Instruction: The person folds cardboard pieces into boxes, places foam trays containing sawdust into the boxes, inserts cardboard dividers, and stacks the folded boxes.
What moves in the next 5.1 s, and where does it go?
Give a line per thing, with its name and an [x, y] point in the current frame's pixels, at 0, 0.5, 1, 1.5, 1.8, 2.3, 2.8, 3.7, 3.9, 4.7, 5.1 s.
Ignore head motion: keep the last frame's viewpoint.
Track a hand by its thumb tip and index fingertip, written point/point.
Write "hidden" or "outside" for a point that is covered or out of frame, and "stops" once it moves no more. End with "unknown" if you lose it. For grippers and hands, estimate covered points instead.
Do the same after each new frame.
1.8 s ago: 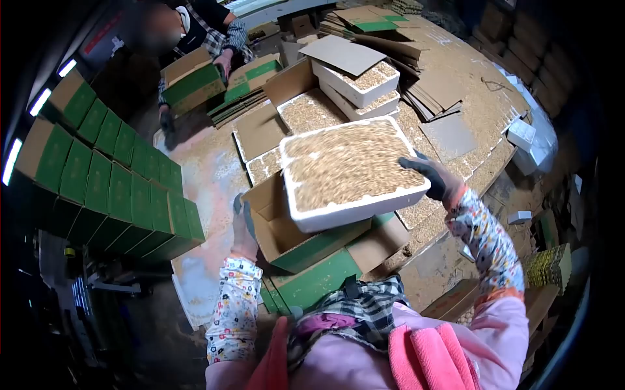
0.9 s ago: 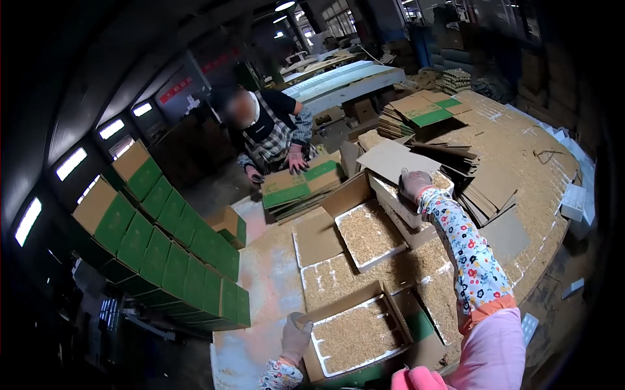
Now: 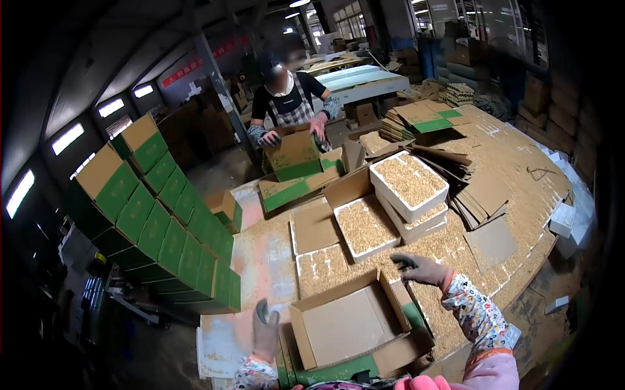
green and brown cardboard box: [350, 322] [336, 327] [230, 335] [202, 331] stops
green and brown cardboard box: [376, 361] [376, 361] [376, 361] [364, 339] [355, 336] [347, 338] [342, 313] [363, 322] [359, 321] [353, 325] [328, 340]
cardboard divider sheet: [347, 325] [325, 325] [217, 340] [194, 333] stops
left hand: [291, 315]/[290, 309] [290, 334]/[298, 336] [266, 384]/[269, 384] [302, 334]/[283, 333] [286, 330]/[278, 326] [289, 333]/[268, 325] [256, 315]/[252, 308] [309, 356]/[296, 333] [323, 372]/[307, 337] [299, 377]/[295, 359] [287, 328]/[281, 311]
right hand: [394, 283]/[387, 274] [373, 310]/[368, 313] [256, 330]/[262, 327] [404, 307]/[410, 301] [408, 300]/[417, 294] [388, 311]/[403, 300] [418, 275]/[425, 269] [380, 293]/[384, 273] [378, 296]/[379, 287] [395, 302]/[384, 301] [467, 320]/[465, 313]

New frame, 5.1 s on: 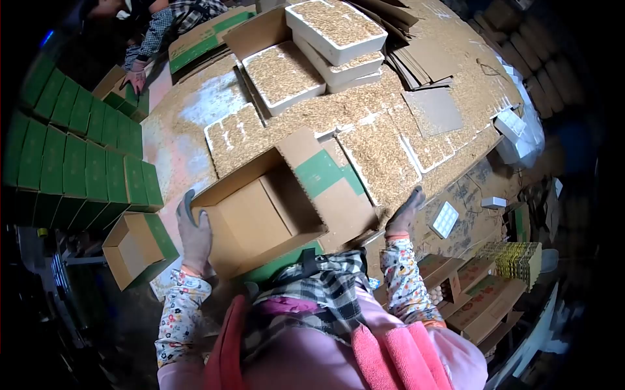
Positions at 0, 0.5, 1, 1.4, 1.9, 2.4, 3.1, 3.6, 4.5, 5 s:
green and brown cardboard box: [256, 214] [257, 216] [272, 247] [262, 207] [270, 205] [267, 226] [271, 210] [178, 206] [122, 249] [122, 249]
white foam tray of sawdust: [379, 161] [387, 165] [261, 182] [271, 200] [271, 200] hidden hidden hidden hidden hidden
cardboard divider sheet: [434, 111] [434, 111] [434, 111] [434, 111] [411, 112] [269, 204] [263, 211] [170, 216] [114, 259] [114, 259]
left hand: [203, 213]/[190, 192] [193, 211]/[177, 197] [181, 188]/[198, 177] [212, 196]/[204, 189] [217, 188]/[205, 184] [199, 183]/[195, 175] [231, 215]/[225, 210] [124, 277]/[119, 271] [237, 333]/[234, 330] [250, 313]/[246, 302]
right hand: [414, 188]/[410, 180] [416, 187]/[398, 180] [301, 147]/[302, 155] [357, 139]/[368, 106] [399, 118]/[400, 119] [234, 240]/[227, 213] [306, 188]/[301, 168] [212, 194]/[208, 195] [255, 299]/[252, 286] [355, 250]/[352, 247]

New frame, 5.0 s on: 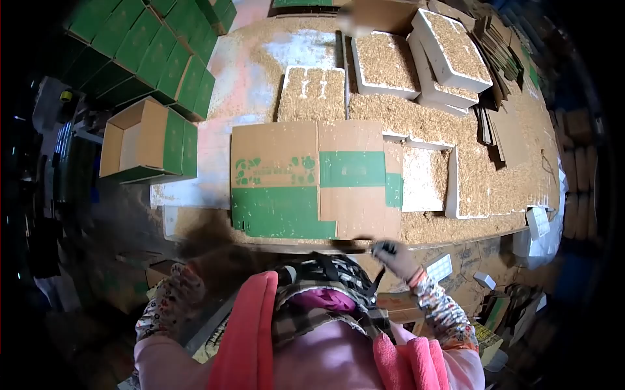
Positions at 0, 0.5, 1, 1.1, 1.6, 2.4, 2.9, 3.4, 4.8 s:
green and brown cardboard box: [314, 180] [320, 146] [352, 161] [343, 150] [348, 164] [337, 168] [332, 171] [330, 167] [335, 163]
white foam tray of sawdust: [452, 49] [452, 49] [452, 49] [452, 49] [452, 49] [452, 49] [454, 52] [443, 72] [348, 162]
left hand: [243, 264]/[243, 251] [204, 146]/[202, 131] [252, 140]/[253, 129] [251, 132]/[249, 122] [323, 205]/[302, 144] [265, 188]/[268, 161] [283, 141]/[280, 118] [276, 130]/[274, 121] [296, 125]/[291, 115]
right hand: [376, 253]/[373, 249] [432, 157]/[436, 141] [441, 192]/[456, 168] [442, 189]/[447, 168] [391, 155]/[404, 135] [383, 160]/[394, 145] [458, 70]/[456, 81] [472, 105]/[459, 102] [488, 140]/[496, 138]

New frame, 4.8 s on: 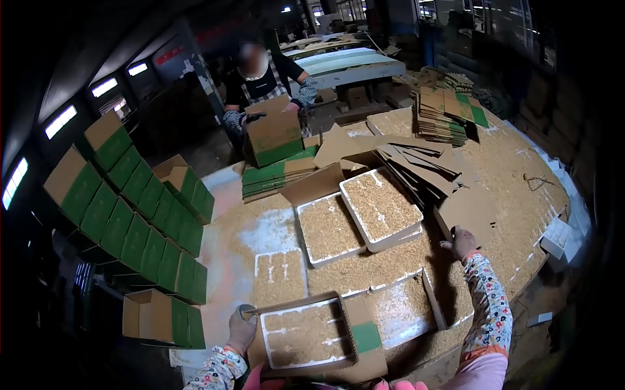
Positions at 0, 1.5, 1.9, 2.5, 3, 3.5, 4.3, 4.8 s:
green and brown cardboard box: [305, 333] [239, 323] [134, 316] [145, 288] [147, 310] [143, 306] stops
green and brown cardboard box: [361, 341] [361, 341] [361, 341] [361, 341] [361, 341] [348, 329] [318, 310] [324, 322]
cardboard divider sheet: [466, 214] [229, 319] [126, 318] hidden hidden hidden [132, 312] [132, 312]
left hand: [255, 318]/[250, 311] [159, 344]/[152, 338] [139, 339]/[145, 334] [138, 342]/[147, 338] [141, 341]/[147, 338] [223, 360]/[208, 354] [207, 311]/[204, 307] [270, 362]/[240, 329]
right hand: [448, 244]/[456, 236] [284, 336]/[281, 334] [159, 329]/[157, 316] [163, 298]/[171, 286] [162, 316]/[163, 315] [328, 320]/[344, 307] [340, 321]/[348, 308] [327, 315]/[334, 303]

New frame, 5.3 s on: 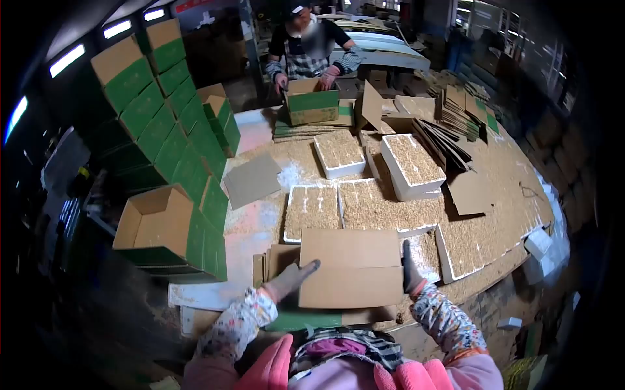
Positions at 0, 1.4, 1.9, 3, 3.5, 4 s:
green and brown cardboard box: [352, 268] [324, 269] [346, 265] [348, 261] [339, 265] [203, 190]
white foam tray of sawdust: [459, 250] [393, 234] [371, 255] hidden hidden hidden
cardboard divider sheet: [471, 192] [471, 192] [471, 192] [346, 262] [338, 265] [195, 196]
left hand: [303, 269]/[314, 264] [298, 220]/[312, 220] [307, 240]/[301, 232] [319, 288]/[321, 275] [318, 260]/[302, 264] [126, 263]/[117, 261]
right hand: [410, 242]/[383, 251] [431, 238]/[422, 235] [410, 243]/[420, 219] [345, 284]/[353, 258] [369, 254]/[368, 252] [243, 197]/[244, 196]

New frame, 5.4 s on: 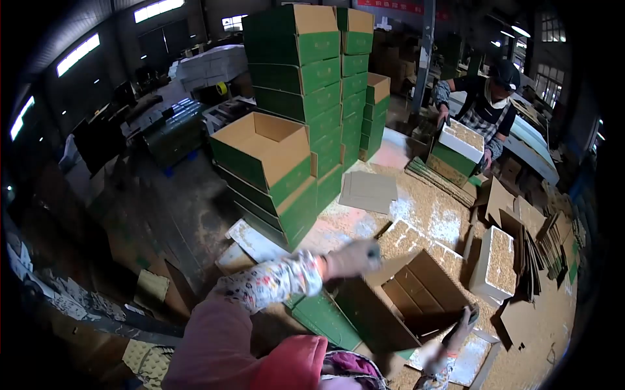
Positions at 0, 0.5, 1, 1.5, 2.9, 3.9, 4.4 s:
green and brown cardboard box: [405, 302] [397, 304] [409, 303] [383, 307] [387, 308] [387, 299] [386, 310]
cardboard divider sheet: [520, 324] [520, 324] [520, 324] [520, 324] [520, 324] [388, 303] [384, 310]
left hand: [379, 265]/[375, 259] [378, 301]/[365, 262] [355, 324]/[369, 282] [369, 264]/[373, 253] [375, 256]/[374, 259] [376, 282]/[386, 273] [366, 284]/[352, 273]
right hand: [470, 308]/[472, 301] [446, 300]/[452, 289] [474, 318]/[451, 309] [480, 284]/[474, 288] [454, 314]/[460, 313] [360, 324]/[365, 314] [427, 325]/[426, 318]

